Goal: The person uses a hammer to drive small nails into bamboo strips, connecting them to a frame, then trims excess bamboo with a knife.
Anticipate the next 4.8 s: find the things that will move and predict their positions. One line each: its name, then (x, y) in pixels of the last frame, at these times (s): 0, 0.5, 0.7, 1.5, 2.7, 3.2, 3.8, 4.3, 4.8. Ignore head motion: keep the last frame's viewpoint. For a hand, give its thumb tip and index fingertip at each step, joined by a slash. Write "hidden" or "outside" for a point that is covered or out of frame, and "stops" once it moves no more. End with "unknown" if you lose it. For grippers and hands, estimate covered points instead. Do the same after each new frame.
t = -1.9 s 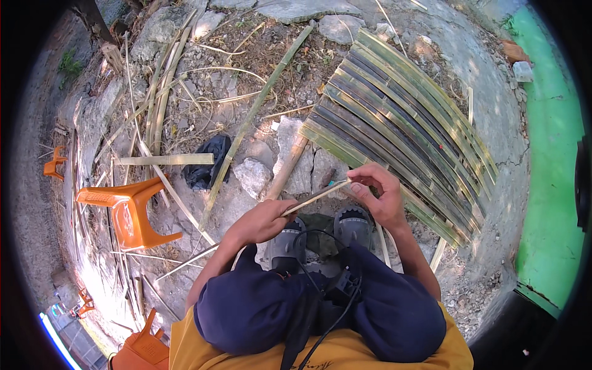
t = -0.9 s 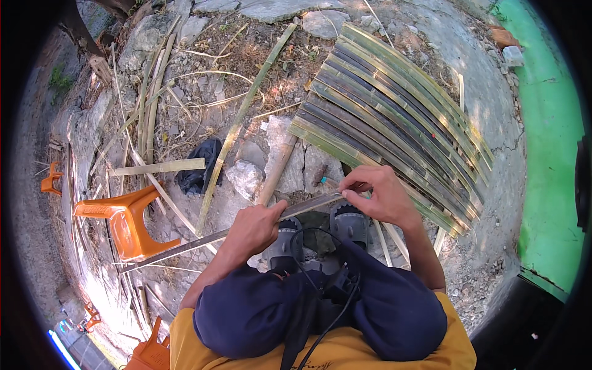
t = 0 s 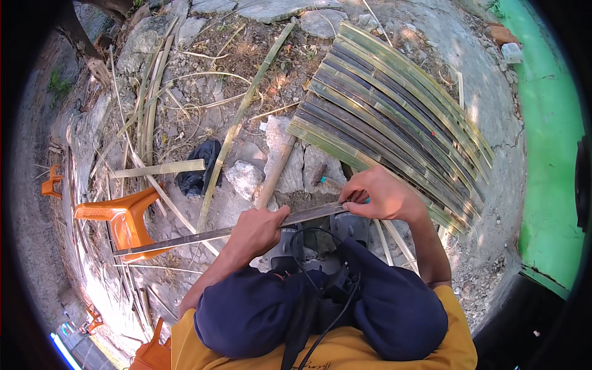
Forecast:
left hand: (274, 222)/(278, 215) (275, 222)/(280, 214) (273, 223)/(279, 215) (274, 221)/(281, 214) (286, 223)/(287, 221) (285, 226)/(287, 224) (286, 227)/(288, 226) (286, 228)/(288, 226) (295, 226)/(292, 226)
right hand: (350, 203)/(348, 198) (351, 201)/(347, 196) (349, 198)/(344, 195) (332, 198)/(332, 181) (330, 186)/(328, 169) (330, 195)/(331, 179) (332, 200)/(326, 185) stops

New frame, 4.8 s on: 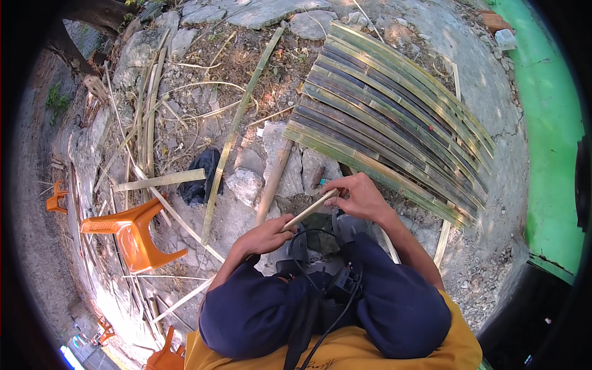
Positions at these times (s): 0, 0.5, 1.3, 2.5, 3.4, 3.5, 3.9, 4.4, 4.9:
thin bamboo strip with one dark face: (287, 226) (291, 217) (294, 221) (292, 218) (292, 218) (291, 218) (293, 217) (298, 217) (298, 216)
left hand: (296, 230)/(293, 230) (297, 220)/(286, 219) (299, 224)/(286, 221) (296, 220)/(286, 219) (298, 219)/(284, 220) (297, 218)/(283, 220) (299, 217)/(293, 225) (299, 217)/(291, 238) (298, 216)/(296, 233)
right hand: (328, 203)/(326, 190) (337, 197)/(331, 184) (347, 199)/(336, 190) (344, 194)/(336, 187) (342, 190)/(332, 182) (338, 188)/(331, 178) (337, 186)/(333, 177) (336, 185)/(331, 181) (334, 184)/(329, 181)

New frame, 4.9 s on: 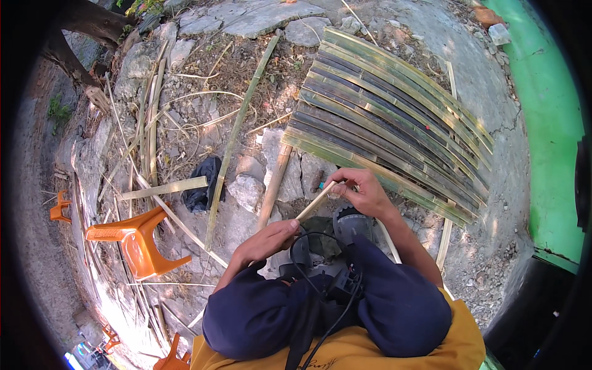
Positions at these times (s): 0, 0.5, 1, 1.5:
thin bamboo strip with one dark face: (298, 218) (292, 201) (292, 196) (298, 193)
small hammer with wooden handle and teal neck: (322, 186) (322, 186) (335, 192) (324, 180)
left hand: (297, 218)/(296, 235) (295, 201)/(290, 209) (298, 193)/(291, 200) (301, 192)/(293, 201)
right hand: (332, 186)/(327, 183) (335, 183)/(332, 166) (349, 199)/(350, 193) (339, 188)/(341, 185)

